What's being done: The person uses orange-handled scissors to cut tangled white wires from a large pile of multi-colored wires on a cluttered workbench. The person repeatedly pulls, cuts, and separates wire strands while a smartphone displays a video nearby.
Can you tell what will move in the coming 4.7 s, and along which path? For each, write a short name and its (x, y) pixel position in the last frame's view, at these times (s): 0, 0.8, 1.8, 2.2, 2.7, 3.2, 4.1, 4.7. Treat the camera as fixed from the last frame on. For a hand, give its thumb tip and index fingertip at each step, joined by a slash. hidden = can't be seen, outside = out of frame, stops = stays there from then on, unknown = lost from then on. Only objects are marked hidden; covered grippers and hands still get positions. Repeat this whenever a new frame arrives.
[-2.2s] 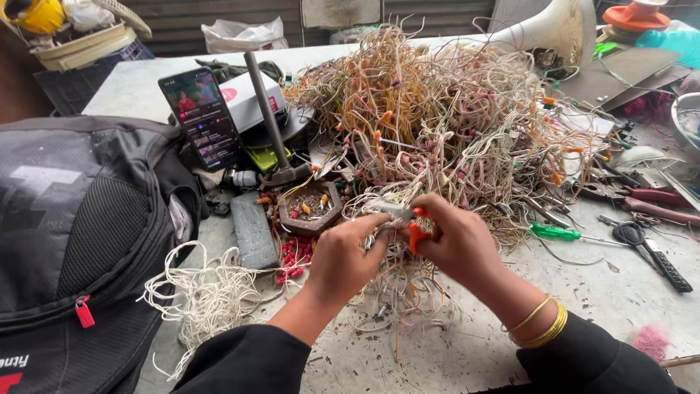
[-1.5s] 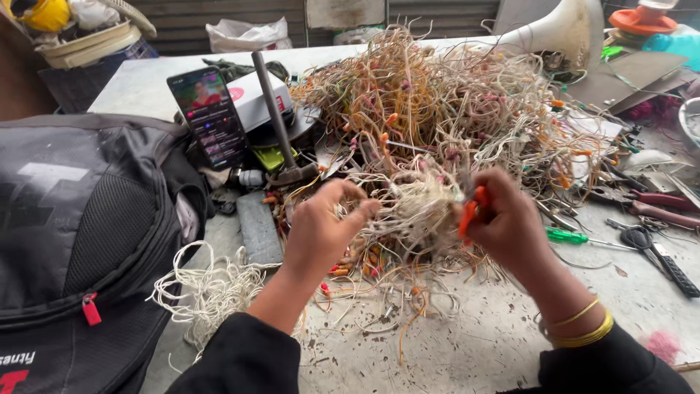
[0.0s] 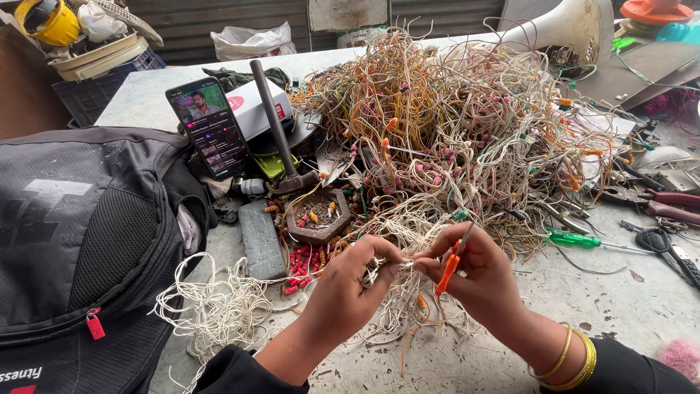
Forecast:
orange-handled scissors: (453, 260) (423, 280) (420, 291) (440, 277) (450, 250) (450, 238) (439, 254) (467, 253)
left hand: (399, 271)/(397, 257) (379, 253)/(387, 239) (393, 270)/(377, 241) (388, 260)/(389, 244) (405, 287)/(387, 264) (414, 281)/(420, 259) (417, 267)/(411, 257) (425, 270)/(420, 239)
right hand: (426, 268)/(438, 249) (402, 315)/(421, 263) (409, 337)/(422, 292) (416, 287)/(423, 276) (427, 260)/(428, 250) (430, 252)/(439, 246) (426, 262)/(432, 241) (439, 258)/(451, 240)

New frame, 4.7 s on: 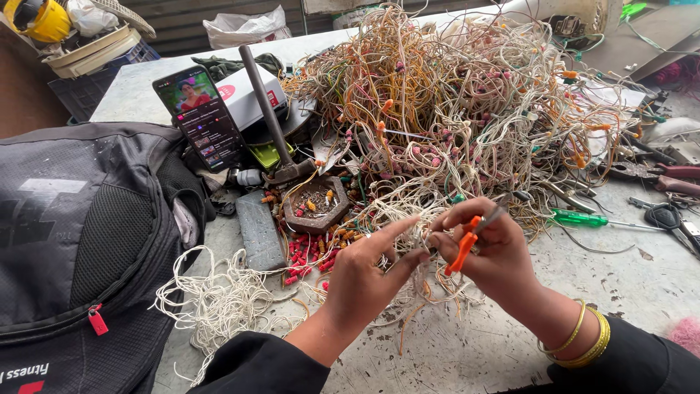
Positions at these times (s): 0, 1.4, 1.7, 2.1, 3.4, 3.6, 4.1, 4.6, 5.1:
orange-handled scissors: (468, 239) (419, 267) (422, 263) (419, 268) (429, 247) (425, 249) (435, 242) (434, 249) (435, 251)
tangled bunch of white wires: (413, 235) (391, 231) (389, 232) (392, 232) (394, 240) (391, 240) (396, 241) stops
left hand: (423, 257)/(419, 226) (372, 233)/(375, 226) (380, 238)/(379, 230) (388, 248)/(388, 239) (393, 242)/(378, 223) (373, 229)/(377, 224) (383, 237)/(382, 235) (388, 242)/(381, 237) (371, 224)/(374, 226)
right hand: (439, 245)/(451, 226) (406, 305)/(427, 262) (406, 303)/(435, 261) (402, 308)/(426, 262) (415, 271)/(443, 251) (420, 274)/(436, 238) (425, 272)/(455, 235) (412, 281)/(454, 242) (422, 271)/(450, 249)

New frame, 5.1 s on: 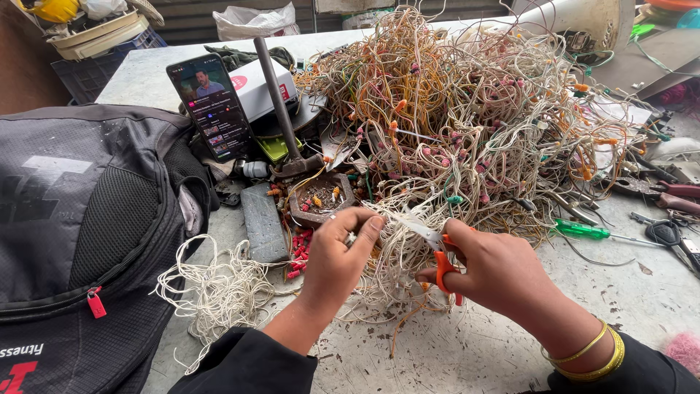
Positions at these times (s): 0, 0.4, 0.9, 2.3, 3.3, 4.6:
orange-handled scissors: (441, 252) (431, 261) (431, 260) (453, 238) (447, 248) (444, 250)
left hand: (381, 222)/(382, 224) (385, 226)/(387, 221) (387, 234)/(386, 225) (329, 197)/(315, 208) (334, 232)/(320, 208) (388, 272)/(363, 222)
right hand: (428, 271)/(456, 251) (423, 286)/(442, 256) (422, 283)/(446, 256) (427, 267)/(452, 234) (422, 278)/(437, 239) (421, 274)/(436, 235)

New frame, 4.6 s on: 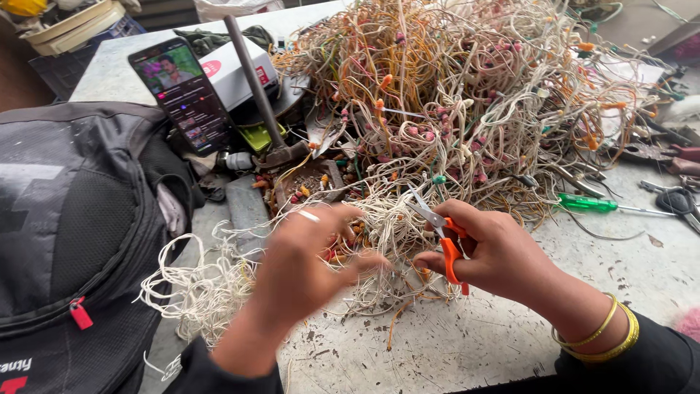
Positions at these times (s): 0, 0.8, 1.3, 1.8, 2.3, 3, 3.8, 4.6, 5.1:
orange-handled scissors: (445, 239) (430, 272) (442, 250) (460, 253) (431, 269) (419, 259) (439, 256) (441, 267) (439, 253)
left hand: (384, 266)/(357, 213) (371, 236)/(384, 219) (389, 264)/(413, 235) (397, 254)/(400, 253) (372, 233)/(380, 227) (409, 272)/(402, 256) (399, 264)/(402, 253) (408, 267)/(408, 256) (381, 237)/(389, 234)
right hand: (421, 265)/(437, 223) (409, 288)/(411, 262) (420, 264)/(416, 251) (427, 254)/(431, 241) (410, 309)/(434, 265) (405, 292)/(435, 258) (418, 266)/(423, 252) (426, 275)/(424, 251) (416, 278)/(433, 243)

